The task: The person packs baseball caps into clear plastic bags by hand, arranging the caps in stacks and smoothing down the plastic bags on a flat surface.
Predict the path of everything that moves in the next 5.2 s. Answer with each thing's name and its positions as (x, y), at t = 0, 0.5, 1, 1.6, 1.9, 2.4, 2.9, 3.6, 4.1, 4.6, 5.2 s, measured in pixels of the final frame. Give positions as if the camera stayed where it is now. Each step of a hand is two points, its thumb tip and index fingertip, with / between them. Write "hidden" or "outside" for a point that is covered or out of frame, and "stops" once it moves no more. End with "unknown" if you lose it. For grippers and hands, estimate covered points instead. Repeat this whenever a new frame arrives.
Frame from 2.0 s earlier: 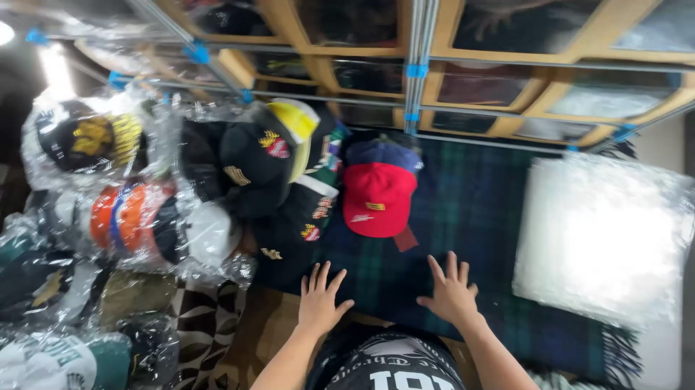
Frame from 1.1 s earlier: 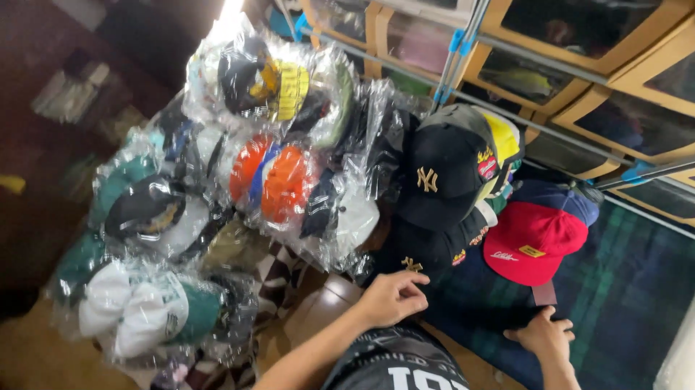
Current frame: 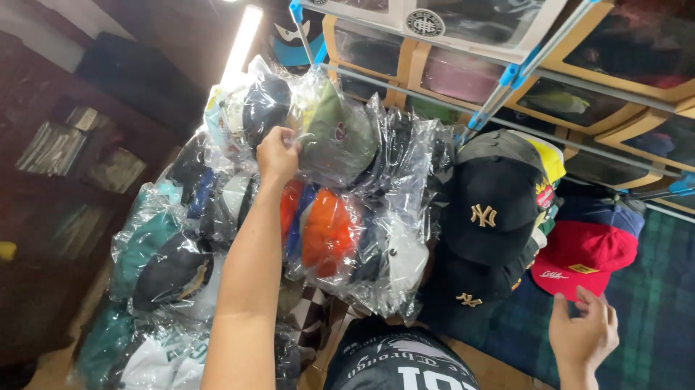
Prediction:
navy cap with yellow embroidery: hidden hidden (351, 132) (351, 132) (351, 132) (351, 132) (351, 132) (340, 133) (377, 138) stops
clear plastic bag: hidden hidden (351, 132) (351, 132) (351, 132) (351, 132) (351, 132) (340, 133) (376, 140) stops
bagged black cap with orange lettering: hidden hidden hidden (385, 132) (389, 135) (401, 139) (400, 141) (402, 142) (389, 135) (381, 139) (373, 145)
bagged olive green cap: (335, 135) (329, 127) (320, 114) (334, 117) (323, 111) (322, 115) (327, 118) (305, 107) (342, 123) (342, 125) (336, 116)
bagged dark gray cap: (432, 168) (432, 168) (432, 168) (432, 168) (432, 168) (436, 166) (433, 164) (434, 168) (429, 158) (420, 160) (429, 160)
left hand: (297, 144)/(293, 136) (302, 154)/(296, 129) (302, 162)/(316, 146) (327, 158)/(326, 155) (312, 155)/(310, 152) (308, 153)/(307, 150) (316, 156)/(317, 156) (283, 139)/(283, 142) (379, 178)/(381, 157) (362, 166)/(361, 160) (341, 160)/(337, 153)
right hand: (562, 296)/(579, 292) (359, 192)/(360, 176) (391, 167)/(389, 163) (374, 177)/(379, 158) (372, 180)/(383, 163) (395, 186)/(408, 167) (393, 182)/(406, 166) (395, 182)/(407, 167) (396, 173)/(397, 159) (397, 191)/(406, 167) (398, 191)/(420, 167)

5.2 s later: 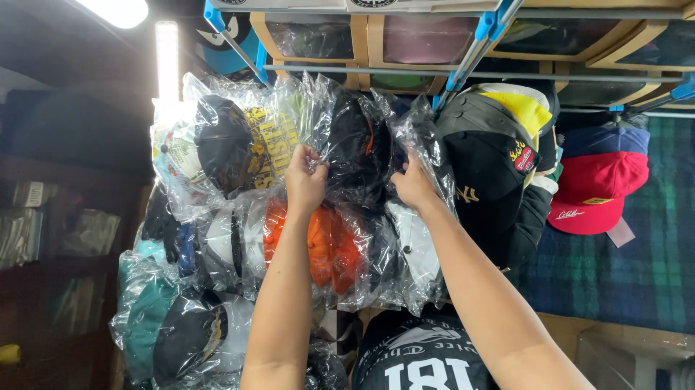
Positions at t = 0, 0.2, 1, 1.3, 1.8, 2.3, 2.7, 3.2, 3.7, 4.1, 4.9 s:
navy cap with yellow embroidery: (364, 154) (364, 154) (364, 154) (364, 154) (364, 154) (364, 154) (364, 154) (364, 154) (387, 162) (359, 164) (379, 172)
clear plastic bag: (364, 157) (364, 157) (364, 157) (364, 157) (364, 157) (364, 157) (364, 157) (364, 157) (382, 160) (351, 167) (366, 180)
bagged black cap with orange lettering: (353, 141) (349, 140) (340, 141) (338, 139) (321, 142) (310, 127) (290, 128) (286, 129) (335, 134) (323, 146) (327, 145)
bagged olive green cap: (302, 121) (299, 120) (295, 120) (291, 121) hidden hidden hidden hidden (303, 122) (306, 137) (300, 125)
bagged cap with yellow lettering: (274, 141) (273, 139) (271, 134) (265, 140) (262, 141) (260, 135) (263, 135) (268, 135) (272, 135) stops
bagged dark gray cap: (421, 146) (427, 146) (425, 152) (427, 148) (443, 150) (451, 149) (445, 152) (448, 156) (445, 158) (444, 165) (444, 165)
black cap with gold NY logo: (486, 179) (486, 179) (486, 179) (486, 179) (502, 174) (493, 176) (484, 179) stops
left hand: (323, 167)/(317, 162) (320, 170)/(313, 163) (305, 175)/(301, 161) (302, 172)/(301, 163) (291, 180)/(294, 160) (352, 172)/(353, 171) (322, 172)/(322, 168) (315, 178)/(318, 167) (334, 176)/(300, 139) (374, 190)/(381, 180) (314, 159)/(309, 157)
right hand: (395, 182)/(410, 147) (397, 177)/(420, 145) (382, 198)/(384, 179) (387, 178)/(402, 166) (413, 160)/(412, 145) (406, 167)/(412, 139) (404, 182)/(401, 155) (400, 205)/(401, 183) (403, 180)/(415, 147) (381, 166)/(382, 128) (415, 173)/(417, 126)

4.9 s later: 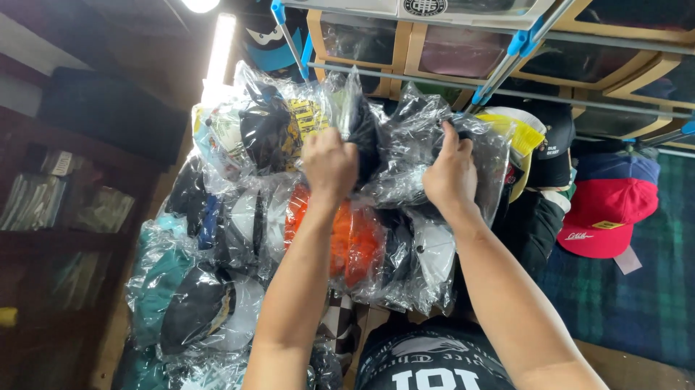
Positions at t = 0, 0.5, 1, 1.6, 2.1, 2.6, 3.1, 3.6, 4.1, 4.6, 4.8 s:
navy cap with yellow embroidery: (418, 149) (314, 138) (540, 149) outside outside outside outside outside stops
clear plastic bag: (413, 146) (319, 130) (603, 127) outside outside outside outside outside outside outside outside
bagged black cap with orange lettering: (361, 135) hidden hidden (396, 145) stops
left hand: (345, 149)/(340, 147) (226, 163)/(224, 169) (421, 178)/(390, 135) outside (615, 233)/(605, 192) (642, 257)/(579, 218) (621, 262)/(620, 256) (604, 275)/(608, 269) (617, 241)/(612, 231) (608, 235)/(609, 243) (613, 227)/(603, 226)
right hand: (440, 169)/(446, 126) (403, 124)/(405, 106) (538, 171)/(538, 153) outside outside outside outside (682, 253)/outside (636, 244)/(631, 241) (638, 243)/(628, 243) (637, 234)/(632, 236)

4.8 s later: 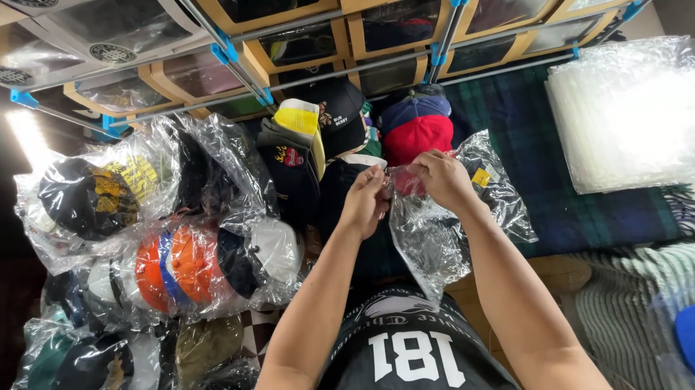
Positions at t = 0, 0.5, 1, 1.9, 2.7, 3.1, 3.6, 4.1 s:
navy cap with yellow embroidery: (478, 195) (478, 195) (478, 195) (478, 195) (478, 195) (478, 195) (447, 209) (457, 202)
clear plastic bag: (454, 211) (453, 208) (441, 208) (426, 208) (415, 204) (413, 198) (399, 207) (392, 216)
left hand: (379, 170)/(384, 171) (379, 174)/(384, 181) (378, 179)/(384, 184) (366, 199)/(362, 201) (341, 221)/(344, 227) (344, 234)/(341, 237) (371, 229)/(381, 227) (342, 243)/(335, 235)
right hand: (410, 166)/(412, 169) (424, 177)/(420, 173) (417, 177)/(417, 160) (412, 175)/(419, 172) (414, 165)/(423, 156) (479, 211)/(521, 202) (467, 214)/(492, 208) (465, 218)/(470, 193)

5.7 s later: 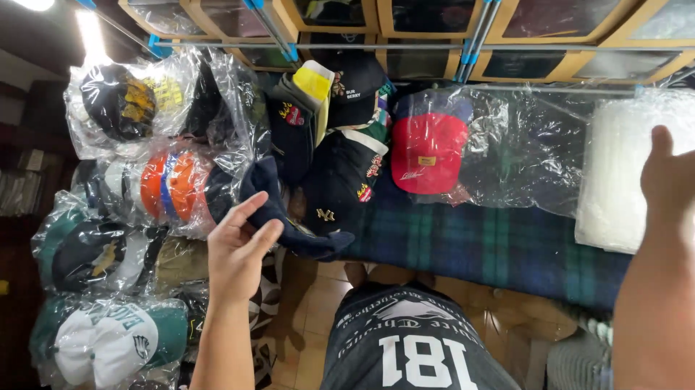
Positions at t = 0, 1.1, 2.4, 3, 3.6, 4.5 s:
navy cap with yellow embroidery: (291, 217) (313, 204) (285, 125) stops
clear plastic bag: hidden (490, 149) (490, 149) (503, 151) (486, 225) (484, 235)
left hand: (279, 227)/(266, 196) (282, 165)/(284, 163) (281, 170)/(263, 131) (376, 208)/(365, 176) (388, 237)/(380, 236) (456, 266)/(469, 206)

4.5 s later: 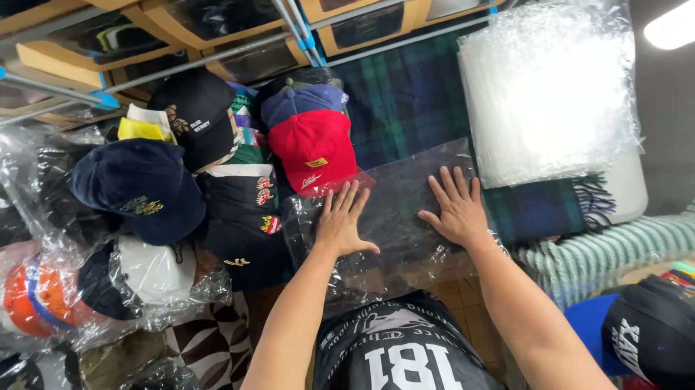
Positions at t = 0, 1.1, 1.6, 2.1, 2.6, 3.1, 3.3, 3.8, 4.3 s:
clear plastic bag: (389, 222) (422, 193) (415, 208) (403, 190) (405, 203) (396, 206) stops
left hand: (378, 256)/(371, 192) (390, 236)/(419, 247) (350, 241)/(368, 220) (365, 267)/(360, 209) (348, 248)/(359, 238) (341, 239)/(340, 237) (336, 235)/(335, 241) (355, 235)/(339, 210) (364, 251)/(349, 195)
right hand: (420, 212)/(430, 178) (494, 277)/(503, 280) (449, 284)/(456, 291) (451, 227)/(448, 196) (478, 237)/(461, 219) (456, 225)/(461, 229) (458, 219)/(464, 228) (399, 216)/(415, 183) (397, 216)/(412, 173)

